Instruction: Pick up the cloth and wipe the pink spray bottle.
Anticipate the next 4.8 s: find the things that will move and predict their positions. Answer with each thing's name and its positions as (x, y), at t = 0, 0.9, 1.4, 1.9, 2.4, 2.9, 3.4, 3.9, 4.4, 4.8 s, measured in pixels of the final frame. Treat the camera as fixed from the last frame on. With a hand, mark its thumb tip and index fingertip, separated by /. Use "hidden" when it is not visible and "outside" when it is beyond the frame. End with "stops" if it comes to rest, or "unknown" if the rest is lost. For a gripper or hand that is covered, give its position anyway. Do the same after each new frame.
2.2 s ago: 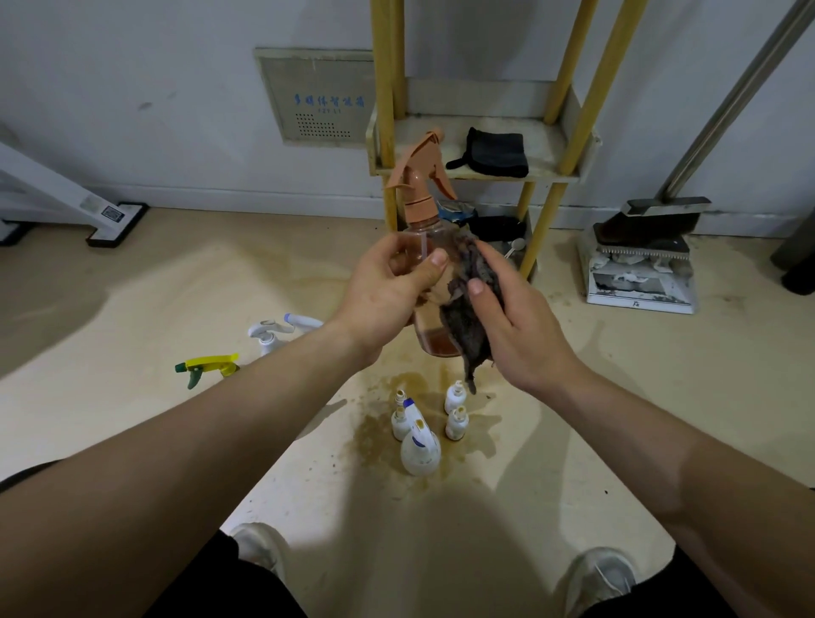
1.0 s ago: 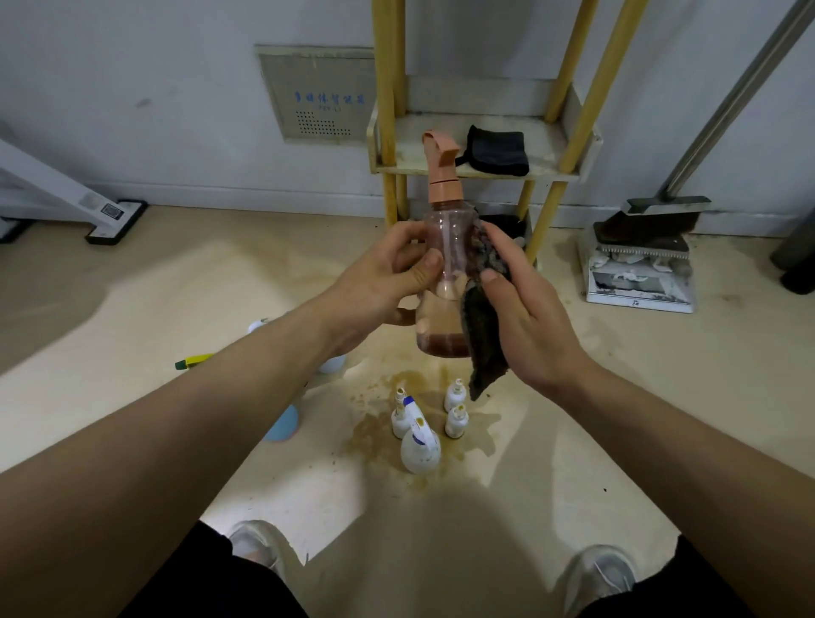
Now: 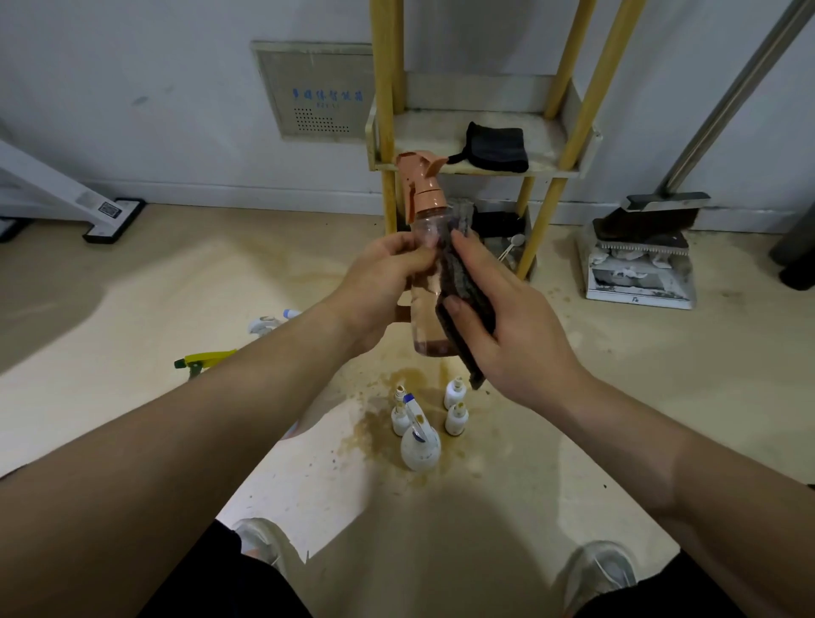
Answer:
pink transparent spray bottle: (430, 265) (422, 263) (425, 267) (445, 258) (456, 274) (455, 290) (452, 296) (443, 300) (454, 302) (458, 311)
dark grey-brown cloth: (461, 291) (442, 276) (454, 308) (488, 293) (509, 298) (504, 303) (489, 276) (485, 279) (507, 317) (498, 276)
left hand: (437, 245)/(449, 246) (428, 233)/(436, 235) (428, 231)/(436, 243) (413, 280)/(447, 216) (457, 327)/(477, 228) (466, 338)/(475, 241) (485, 336)/(475, 243) (484, 331)/(468, 250) (490, 339)/(478, 267) (481, 348)/(478, 292)
right hand: (451, 298)/(456, 227) (439, 312)/(442, 244) (412, 366)/(460, 242) (429, 332)/(465, 233) (465, 314)/(482, 230) (464, 293)/(481, 237) (483, 257)/(463, 229) (461, 272)/(440, 244) (501, 246)/(481, 247) (476, 269)/(452, 245)

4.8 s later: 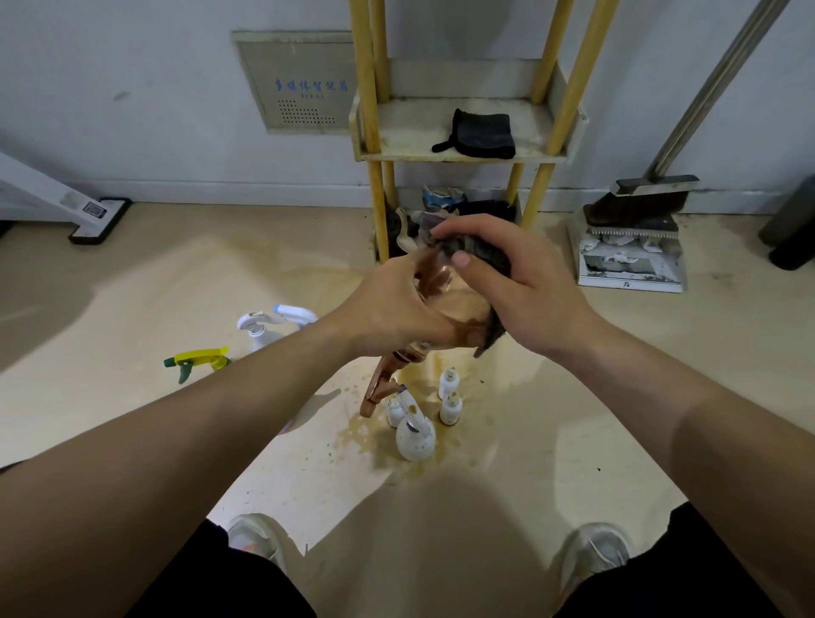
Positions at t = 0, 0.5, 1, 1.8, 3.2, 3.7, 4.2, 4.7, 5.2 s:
pink transparent spray bottle: (443, 298) (442, 292) (430, 281) (441, 293) (444, 289) (452, 275) (432, 280) (446, 286) (432, 286)
dark grey-brown cloth: (481, 261) (489, 294) (481, 285) (489, 284) (481, 278) (487, 280) (462, 282) (483, 279) (460, 260)
left hand: (468, 334)/(463, 279) (470, 329)/(459, 270) (463, 305)/(444, 250) (438, 279)/(437, 252) (442, 286)/(433, 232) (420, 251)/(413, 232) (454, 272)/(411, 223) (434, 272)/(415, 222) (449, 295)/(423, 230)
right hand: (459, 254)/(434, 231) (481, 238)/(461, 225) (480, 235)/(467, 211) (502, 232)/(496, 212) (483, 232)/(481, 207) (493, 226)/(484, 201) (461, 235)/(480, 192) (484, 233)/(481, 206) (449, 253)/(446, 201)

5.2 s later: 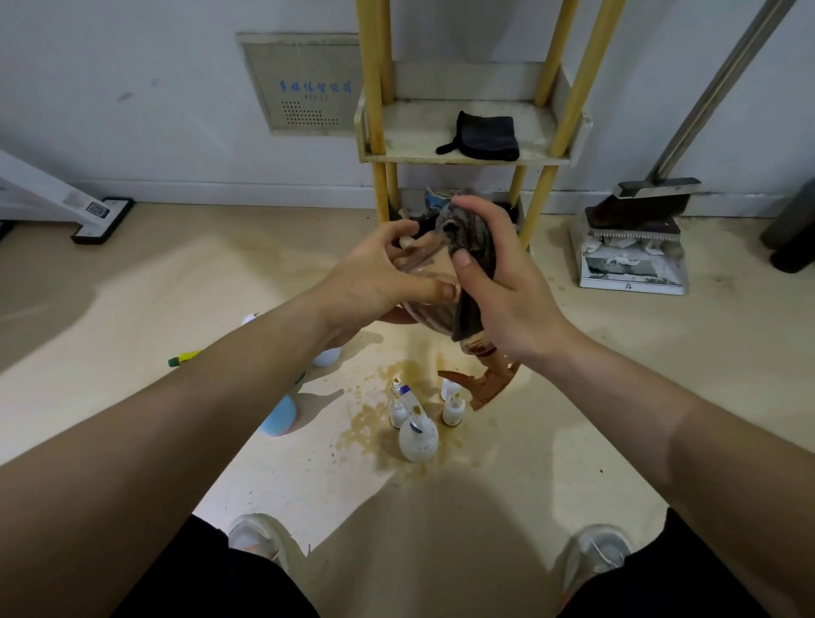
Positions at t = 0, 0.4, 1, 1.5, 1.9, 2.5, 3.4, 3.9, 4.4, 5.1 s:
pink transparent spray bottle: (439, 287) (427, 267) (422, 267) (417, 305) (427, 333) (422, 353) (416, 347) (423, 350) (377, 356) (175, 412)
dark grey-brown cloth: (467, 261) (547, 299) (546, 325) (536, 280) (478, 276) (530, 236) (512, 266) (533, 261) (470, 262) (233, 360)
left hand: (457, 296)/(430, 231) (419, 269)/(391, 214) (404, 276)/(383, 217) (383, 362)/(396, 282) (441, 372)/(423, 321) (447, 319)/(449, 310) (442, 309)/(451, 291) (451, 311)/(458, 289) (388, 317)/(389, 300) (142, 394)/(128, 384)
right hand: (456, 254)/(454, 203) (536, 265)/(515, 247) (497, 316)/(494, 295) (495, 275)/(494, 263) (485, 279)/(452, 271) (487, 256)/(490, 218) (492, 257)/(471, 251) (512, 235)/(492, 236) (455, 239)/(448, 232) (208, 332)/(218, 359)

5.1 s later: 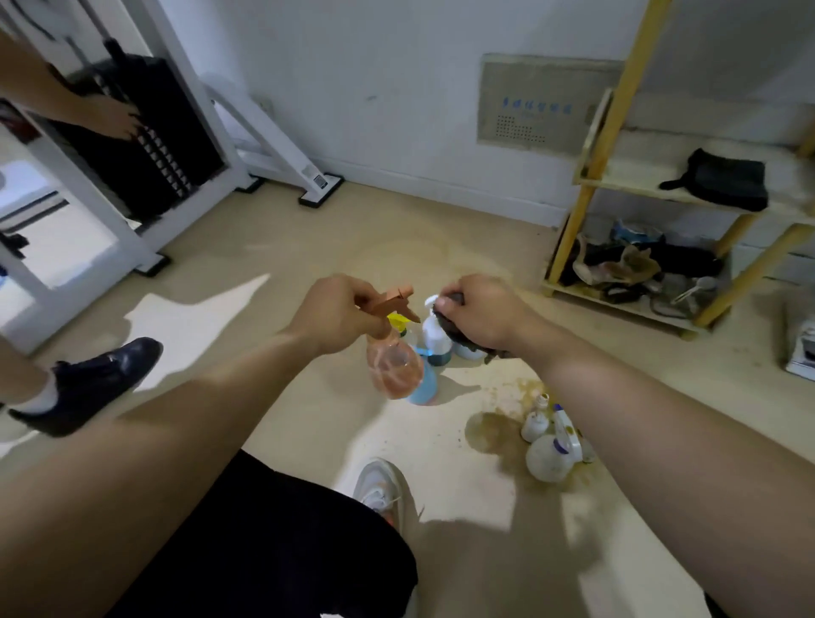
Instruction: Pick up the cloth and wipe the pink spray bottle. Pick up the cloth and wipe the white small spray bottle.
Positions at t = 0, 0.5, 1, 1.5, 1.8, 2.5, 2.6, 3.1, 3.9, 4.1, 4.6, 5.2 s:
pink transparent spray bottle: (393, 354) (358, 387) (374, 388) (382, 372) stops
dark grey-brown cloth: (456, 329) (421, 373) (435, 381) (476, 384) (557, 395) (627, 467) (623, 469) (637, 438) (784, 339) (774, 352) (733, 292) (743, 345)
white spray bottle with dark blue trigger: (551, 452) (551, 452) (551, 452) (551, 452) (551, 452) (549, 452) (548, 453) (565, 443) (609, 383) (596, 390) (583, 393) (624, 374)
left hand: (386, 332)/(380, 322) (357, 377)/(353, 366) (365, 376)/(368, 369) (382, 355)/(374, 340) (455, 358)/(457, 344) (563, 454)/(554, 426) (566, 457)/(555, 429) (588, 434)/(590, 425) (703, 353)/(701, 359) (701, 353)/(711, 346) (704, 347)/(698, 338) (705, 331)/(707, 322)
right hand: (443, 301)/(447, 325) (404, 349)/(412, 365) (414, 358)/(418, 366) (462, 357)/(469, 377) (540, 366)/(546, 384) (614, 427)/(614, 448) (608, 432)/(613, 455) (635, 396)/(621, 401) (780, 310)/(773, 287) (774, 316)/(766, 297) (719, 320)/(710, 296) (761, 298)/(766, 284)

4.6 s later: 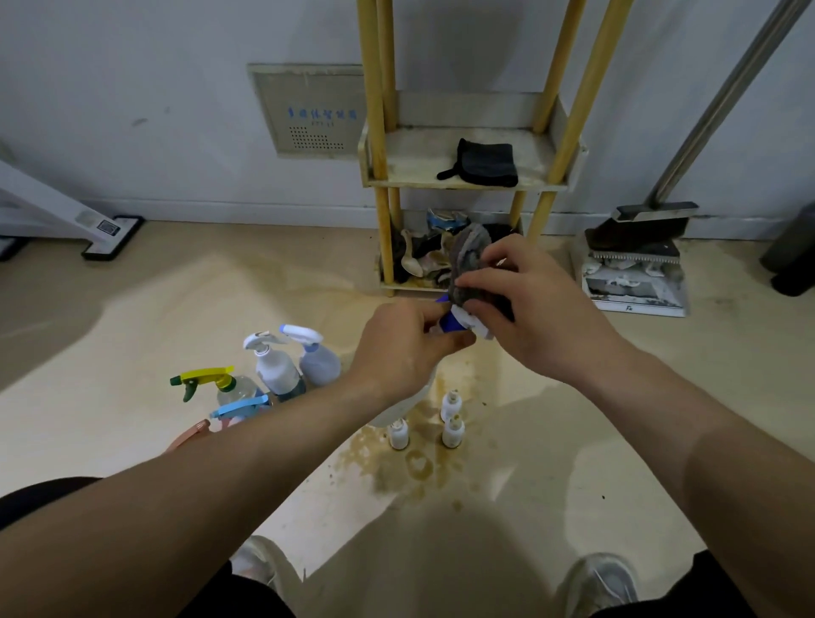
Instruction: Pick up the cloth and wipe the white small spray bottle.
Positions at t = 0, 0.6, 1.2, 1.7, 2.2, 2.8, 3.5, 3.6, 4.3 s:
dark grey-brown cloth: (474, 274) (489, 322) (491, 288) (469, 316) (461, 325) (477, 322) (508, 314) (513, 318) (469, 257)
white spray bottle with dark blue trigger: (405, 398) (435, 366) (458, 351) (433, 337) (427, 334) (437, 335) (466, 321) (471, 309) (426, 255)
left hand: (470, 329)/(467, 320) (466, 314)/(469, 304) (447, 300)/(456, 279) (428, 273)/(436, 262) (415, 266)/(416, 259) (415, 263)/(417, 261) (464, 287)/(446, 273) (478, 316)/(457, 292) (436, 270)/(436, 271)
right hand: (469, 303)/(460, 281) (492, 275)/(488, 262) (473, 287)/(472, 266) (455, 336)/(454, 318) (447, 342)/(448, 320) (464, 311)/(454, 289) (465, 273)/(471, 252) (479, 260)/(480, 246) (474, 293)/(456, 246)

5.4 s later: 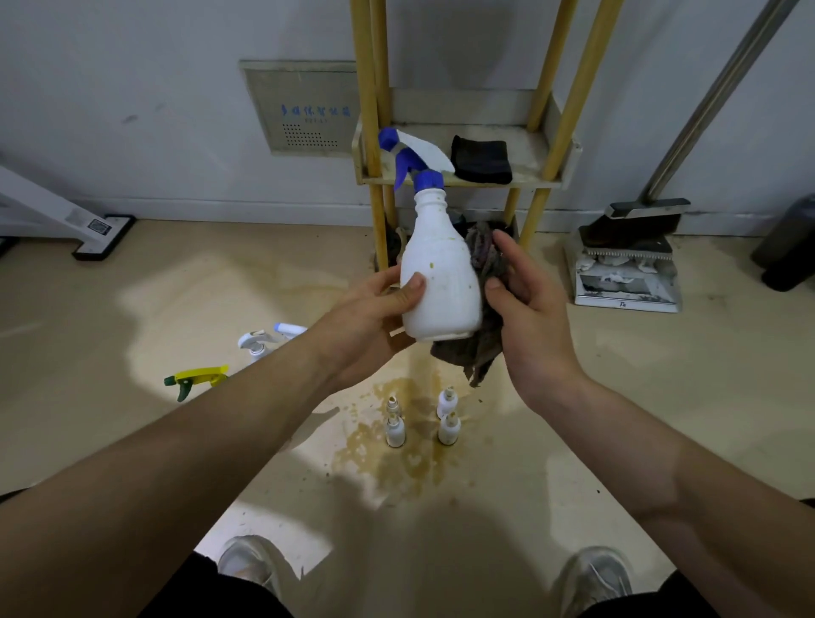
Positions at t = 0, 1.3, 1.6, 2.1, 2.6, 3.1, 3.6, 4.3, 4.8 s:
dark grey-brown cloth: (481, 306) (449, 299) (498, 251) (460, 311) (473, 253) (492, 243) (448, 295) (456, 306) (431, 339)
white spray bottle with dark blue trigger: (438, 265) (426, 311) (463, 306) (421, 266) (449, 288) (459, 284) (414, 276) (401, 269) (394, 262)
left hand: (426, 278)/(431, 273) (427, 326)/(430, 289) (458, 328)/(459, 295) (419, 281)/(421, 265) (471, 299)/(437, 269) (449, 298)/(458, 273) (418, 277)/(430, 268) (424, 275)/(398, 265) (424, 265)/(398, 268)
right hand: (489, 283)/(495, 234) (485, 306)/(460, 271) (521, 265)/(508, 226) (473, 328)/(461, 294) (486, 277)/(477, 231) (495, 274)/(491, 233) (473, 328)/(450, 297) (460, 329)/(459, 297) (427, 348)/(438, 329)

